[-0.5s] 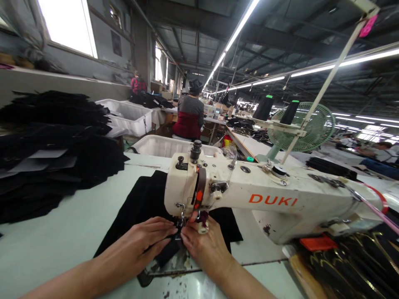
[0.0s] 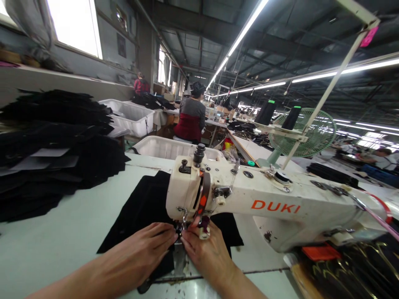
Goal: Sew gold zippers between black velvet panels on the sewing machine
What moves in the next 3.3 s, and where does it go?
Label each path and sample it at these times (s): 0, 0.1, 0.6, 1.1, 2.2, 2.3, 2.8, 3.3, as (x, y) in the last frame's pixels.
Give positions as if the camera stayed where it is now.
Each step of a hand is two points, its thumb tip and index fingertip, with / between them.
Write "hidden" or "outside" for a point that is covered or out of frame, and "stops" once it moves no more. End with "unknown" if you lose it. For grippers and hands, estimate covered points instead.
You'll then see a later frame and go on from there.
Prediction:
black velvet panel assembly with sewn gold zipper: (159, 216) (160, 214) (158, 213) (157, 213) outside outside outside outside
left hand: (157, 251)/(185, 247) (156, 250)/(185, 243) (158, 248)/(179, 243) (164, 241)/(180, 233) outside outside outside outside
right hand: (185, 235)/(181, 236) (185, 235)/(181, 234) (187, 233)/(181, 233) (192, 232)/(191, 239) outside outside outside outside

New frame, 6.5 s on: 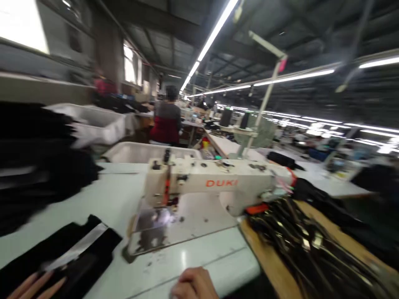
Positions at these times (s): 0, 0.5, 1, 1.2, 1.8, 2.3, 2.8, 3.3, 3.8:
black velvet panel with white label and gold clasp: hidden hidden hidden (94, 267) (107, 271) (129, 257) (126, 249) (123, 249) (122, 249)
gold zipper with black tape: hidden (308, 272) (190, 261) (194, 238) (164, 255) (166, 252) stops

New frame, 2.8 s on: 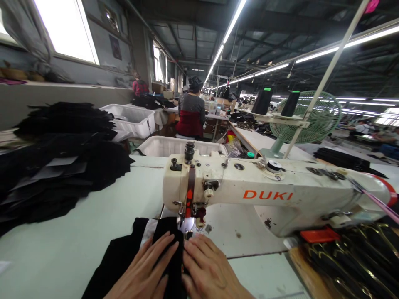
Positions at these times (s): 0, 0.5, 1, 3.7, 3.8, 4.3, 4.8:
black velvet panel with white label and gold clasp: (140, 262) (138, 259) (137, 259) (139, 242) stops
gold zipper with black tape: (185, 272) (183, 269) (183, 269) (183, 254) stops
left hand: (163, 272)/(180, 244) (170, 274)/(181, 238) (165, 277)/(182, 240) (161, 261)/(180, 232) (162, 261)/(179, 231) (165, 260)/(180, 230) (166, 257)/(183, 228)
right hand: (178, 273)/(178, 250) (177, 274)/(178, 250) (179, 273)/(179, 250) (185, 238)/(182, 226) (185, 238)/(182, 226) (186, 237)/(182, 225) (188, 235)/(181, 225)

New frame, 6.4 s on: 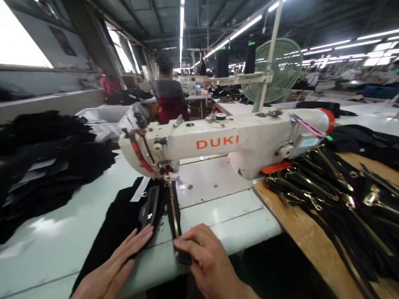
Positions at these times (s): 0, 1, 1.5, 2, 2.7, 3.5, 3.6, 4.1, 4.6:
black velvet panel with white label and gold clasp: (128, 226) hidden hidden (118, 214) (116, 222) (112, 222) (112, 222) (121, 204) (125, 189)
gold zipper with black tape: (175, 220) (161, 223) (168, 209) (165, 211) (165, 224) (163, 221) (164, 217) (166, 203) (163, 194)
right hand: (183, 248)/(171, 245) (178, 235)/(157, 227) (172, 208)/(160, 202) (178, 190)/(171, 188) (174, 185)/(175, 185) (180, 204)/(165, 192) (181, 201)/(166, 190) (180, 198)/(167, 189) (179, 199)/(160, 196)

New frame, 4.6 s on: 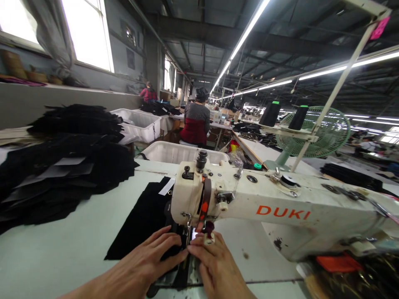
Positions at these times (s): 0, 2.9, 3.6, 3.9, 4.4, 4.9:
black velvet panel with white label and gold clasp: (147, 223) (237, 298) (232, 281) (230, 272) (229, 264) (231, 262)
gold zipper with black tape: (186, 248) (186, 292) (187, 286) (186, 281) (186, 272) (186, 268)
black velvet panel with strap: hidden (129, 292) (133, 284) (137, 274) (140, 262) (142, 257)
left hand: outside/(190, 251) outside/(175, 286) outside/(191, 277) outside/(191, 262) (160, 293)/(188, 259) (159, 276)/(187, 257)
right hand: (204, 262)/(184, 249) outside/(182, 284) outside/(185, 283) (203, 296)/(186, 263) (200, 284)/(186, 256) (191, 275)/(187, 254)

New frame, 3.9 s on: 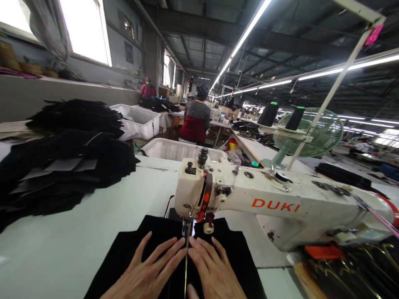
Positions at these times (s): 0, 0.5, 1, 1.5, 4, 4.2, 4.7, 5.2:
black velvet panel with white label and gold clasp: (226, 259) (225, 252) (227, 249) (228, 249) (235, 287) (236, 294) (243, 291) (239, 291)
gold zipper with black tape: (186, 266) (186, 259) (186, 255) (186, 256) (187, 273) (185, 285) (189, 281) (189, 273)
black velvet panel with strap: (142, 259) (144, 249) (146, 244) (146, 244) hidden outside (127, 287) outside
left hand: (169, 295)/(191, 249) (162, 277)/(188, 247) (161, 262)/(187, 246) (163, 263)/(187, 246) unknown
right hand: (201, 279)/(186, 251) (198, 269)/(186, 245) (191, 262)/(187, 243) (198, 263)/(187, 244) outside outside outside outside

